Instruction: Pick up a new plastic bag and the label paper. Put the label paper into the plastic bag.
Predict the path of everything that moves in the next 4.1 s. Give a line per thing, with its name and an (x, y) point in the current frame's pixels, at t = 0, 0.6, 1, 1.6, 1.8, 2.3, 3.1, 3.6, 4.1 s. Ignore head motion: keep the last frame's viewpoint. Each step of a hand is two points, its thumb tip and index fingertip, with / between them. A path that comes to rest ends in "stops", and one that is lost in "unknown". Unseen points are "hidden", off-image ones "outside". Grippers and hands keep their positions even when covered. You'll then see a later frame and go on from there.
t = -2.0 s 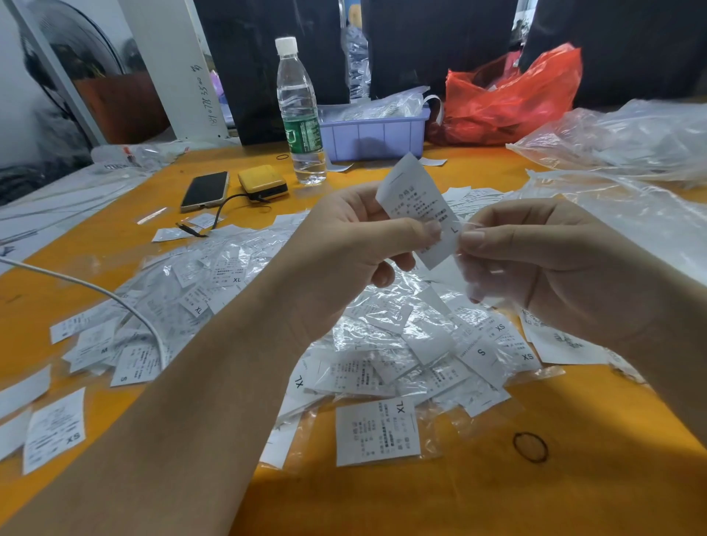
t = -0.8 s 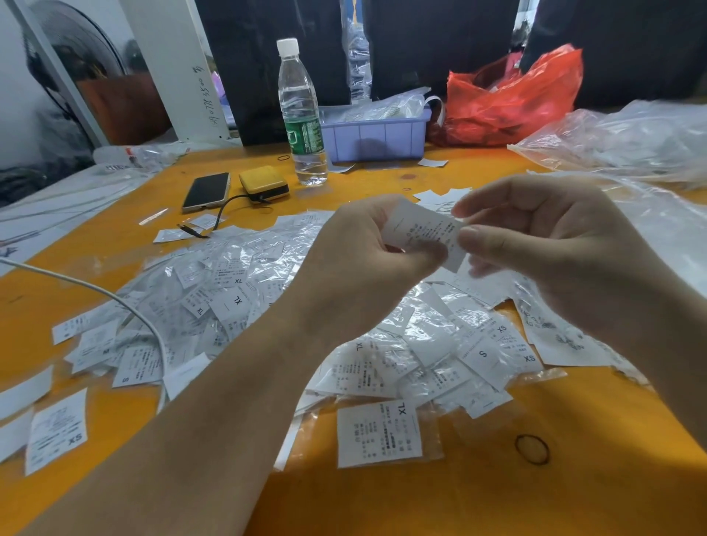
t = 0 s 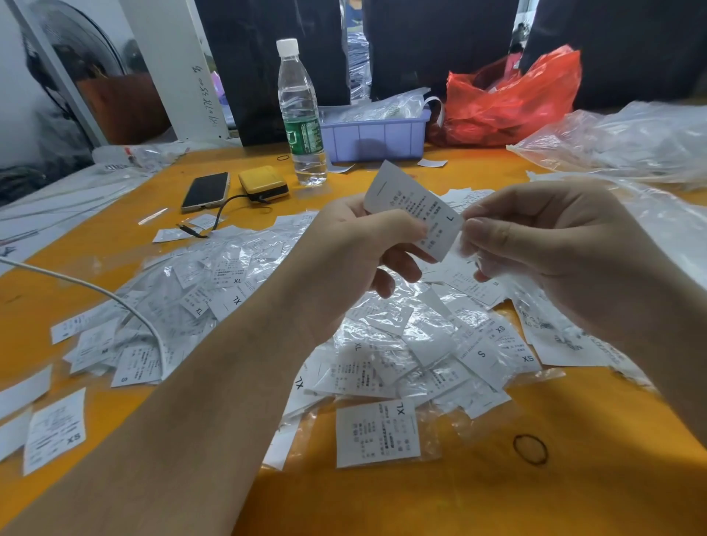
white paper label, size L: (413, 210) (416, 208) (435, 211) (477, 193) (483, 201) (456, 229) (430, 259) (413, 241) hidden
small clear plastic bag: (477, 252) (468, 263) (455, 264) (445, 265) (442, 262) (435, 254) (428, 261) (419, 243) (370, 231)
left hand: (426, 233)/(431, 226) (417, 229)/(427, 223) (437, 235)/(451, 229) (440, 243)/(438, 251) (437, 229)/(442, 243) (431, 223)/(435, 245) (430, 221)/(438, 242) (430, 250)/(428, 234) (351, 268)/(354, 240)
right hand: (471, 233)/(451, 233) (471, 255)/(442, 243) (459, 253)/(440, 256) (464, 238)/(451, 234) (457, 247)/(441, 236) (464, 215)/(466, 218) (457, 228)/(460, 241) (451, 250)/(453, 258) (468, 283)/(457, 255)

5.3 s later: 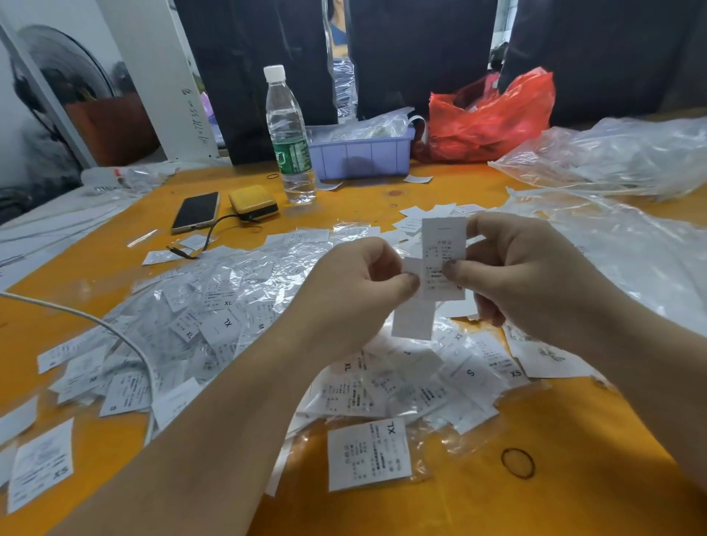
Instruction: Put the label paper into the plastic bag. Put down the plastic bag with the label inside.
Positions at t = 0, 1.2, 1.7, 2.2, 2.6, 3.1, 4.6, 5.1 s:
white paper label, size M: (444, 257) (453, 307) (451, 308) (453, 306) (453, 307) (433, 289) (419, 277) (425, 261)
small clear plastic bag: hidden hidden hidden hidden (504, 240) (470, 237) (424, 257) (423, 244)
white paper label, blank side up: (413, 304) hidden hidden hidden hidden (412, 330) stops
left hand: (419, 275)/(409, 282) (445, 291)/(446, 305) (445, 287)/(440, 307) (448, 286)/(442, 305) (448, 284)/(444, 305) (428, 272)/(426, 292) (413, 242)/(419, 265) (424, 243)/(432, 264)

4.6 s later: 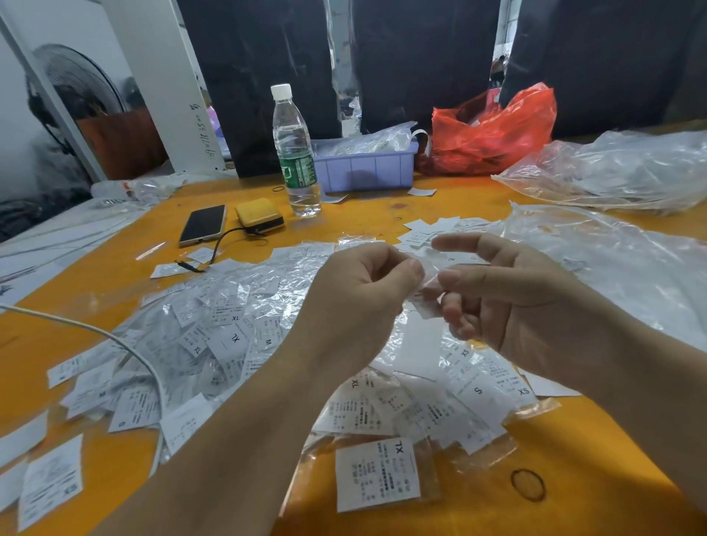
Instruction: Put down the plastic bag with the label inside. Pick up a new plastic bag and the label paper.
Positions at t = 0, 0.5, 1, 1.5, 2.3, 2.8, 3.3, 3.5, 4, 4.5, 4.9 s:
white paper label, size M: (426, 294) (432, 279) (473, 215) (445, 258) (446, 253) (440, 289) (431, 264) (420, 253) (423, 263) (443, 226) (443, 223)
small clear plastic bag: (431, 274) (430, 262) (408, 243) (397, 245) (409, 272) (415, 309) (407, 307) (409, 298) (415, 308) (423, 301) (428, 294)
left hand: (420, 259)/(427, 282) (431, 261)/(439, 282) (399, 241)/(407, 260) (397, 238)/(392, 249) (425, 273)/(390, 254) (424, 305)/(430, 299) (408, 286)/(413, 280) (392, 260)/(420, 267) (408, 286)/(425, 281) (415, 273)/(405, 269) (422, 272)/(412, 257)
right hand: (438, 293)/(423, 248) (429, 330)/(418, 295) (482, 239)/(488, 235) (466, 302)/(438, 278) (446, 282)/(415, 260) (437, 315)/(430, 322) (434, 294)/(415, 289) (427, 279)/(404, 283) (426, 289)/(408, 290) (434, 242)/(419, 243) (432, 237)/(418, 240)

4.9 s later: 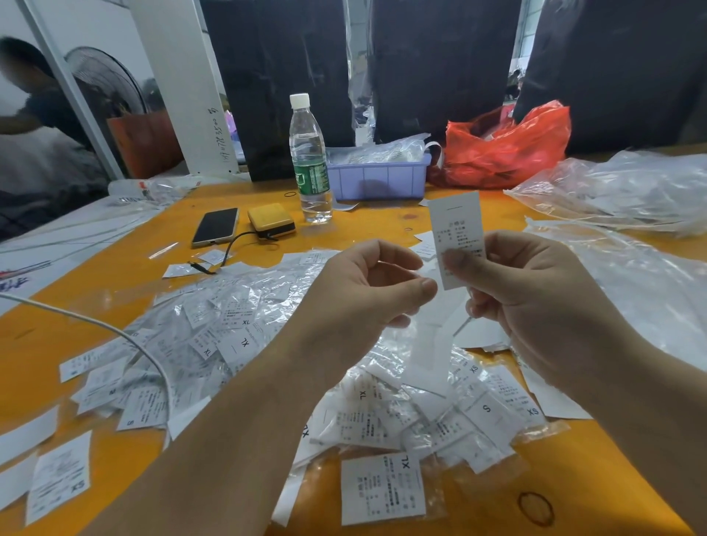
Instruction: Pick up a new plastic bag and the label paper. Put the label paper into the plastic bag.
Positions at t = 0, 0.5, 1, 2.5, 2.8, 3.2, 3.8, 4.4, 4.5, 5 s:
white paper label, size M: (458, 240) (454, 247) (453, 250) (451, 261) (454, 258) (445, 258) (444, 255) (443, 260) (449, 255) (439, 264)
small clear plastic bag: (440, 309) (438, 313) (429, 301) (429, 306) (430, 304) (427, 300) (420, 295) (416, 293) (416, 290) (410, 289)
left hand: (434, 286)/(425, 271) (440, 293)/(436, 276) (428, 282)/(419, 260) (434, 282)/(425, 268) (435, 282)/(425, 271) (429, 281)/(425, 268) (432, 276)/(418, 261) (431, 272)/(407, 250) (429, 269)/(412, 251) (421, 273)/(404, 251)
right hand: (448, 254)/(432, 254) (445, 279)/(435, 269) (444, 286)/(416, 271) (441, 284)/(416, 275) (440, 296)/(422, 280) (444, 279)/(423, 276) (439, 266)/(434, 276) (433, 286)/(419, 279) (438, 282)/(430, 275) (449, 256)/(451, 269)

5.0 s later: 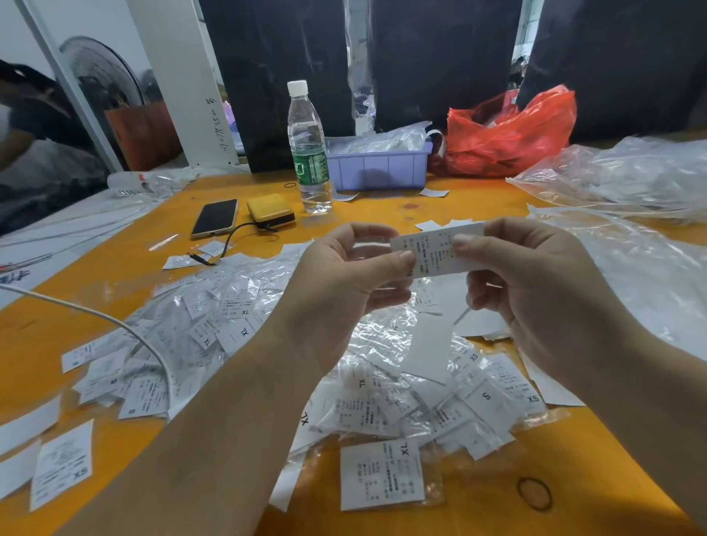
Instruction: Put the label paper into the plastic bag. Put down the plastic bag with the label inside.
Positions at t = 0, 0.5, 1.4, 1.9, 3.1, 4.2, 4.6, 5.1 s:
white paper label, size M: (439, 251) (446, 251) (444, 263) (437, 271) (433, 268) (447, 271) (431, 269) (436, 261)
small clear plastic bag: (409, 276) (414, 278) (407, 286) (407, 286) (394, 263) (422, 232) (417, 225) (419, 221)
left hand: (420, 259)/(403, 238) (425, 264)/(402, 231) (416, 268)/(414, 255) (420, 270)/(418, 257) (439, 267)/(414, 247) (420, 248)/(427, 250) (417, 233)/(421, 255) (427, 242)/(425, 258)
right hand: (449, 243)/(450, 256) (439, 260)/(442, 260) (434, 267)/(448, 265) (430, 285)/(448, 284) (424, 284)/(425, 284) (428, 267)/(415, 254) (433, 262)/(426, 284) (436, 247)/(433, 284)

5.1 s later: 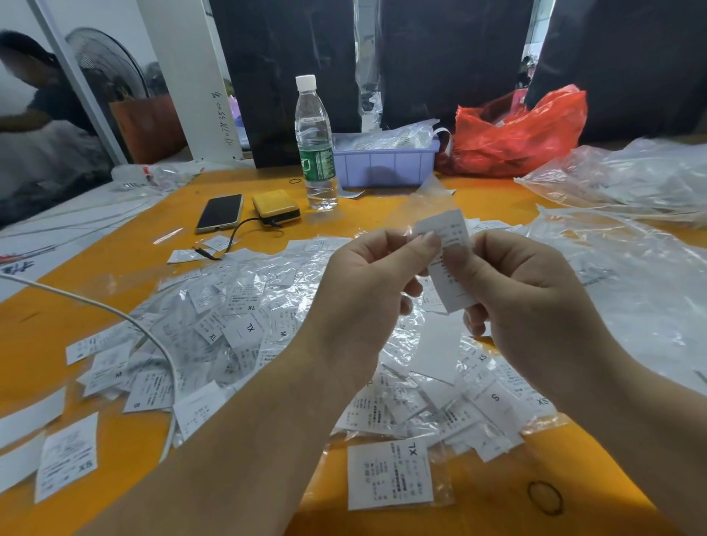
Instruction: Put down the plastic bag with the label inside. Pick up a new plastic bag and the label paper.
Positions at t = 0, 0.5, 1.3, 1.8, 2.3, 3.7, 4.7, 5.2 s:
white paper label, size M: (449, 260) (444, 276) (423, 262) (426, 267) (421, 277) (427, 273) hidden hidden
small clear plastic bag: (432, 219) (436, 244) (426, 262) (428, 267) (425, 276) (427, 273) hidden hidden
left hand: (440, 240)/(437, 256) (441, 235)/(449, 247) (432, 240)/(429, 250) (407, 244)/(406, 254) (415, 253)/(408, 240) (443, 273)/(445, 257) (377, 291)/(365, 255) (472, 355)/(443, 336)
right hand: (449, 246)/(444, 283) (435, 259)/(450, 297) (432, 269)/(439, 294) (449, 254)/(443, 267) (422, 290)/(421, 262) (436, 277)/(443, 281) (437, 341)/(433, 311) (441, 328)/(427, 312)

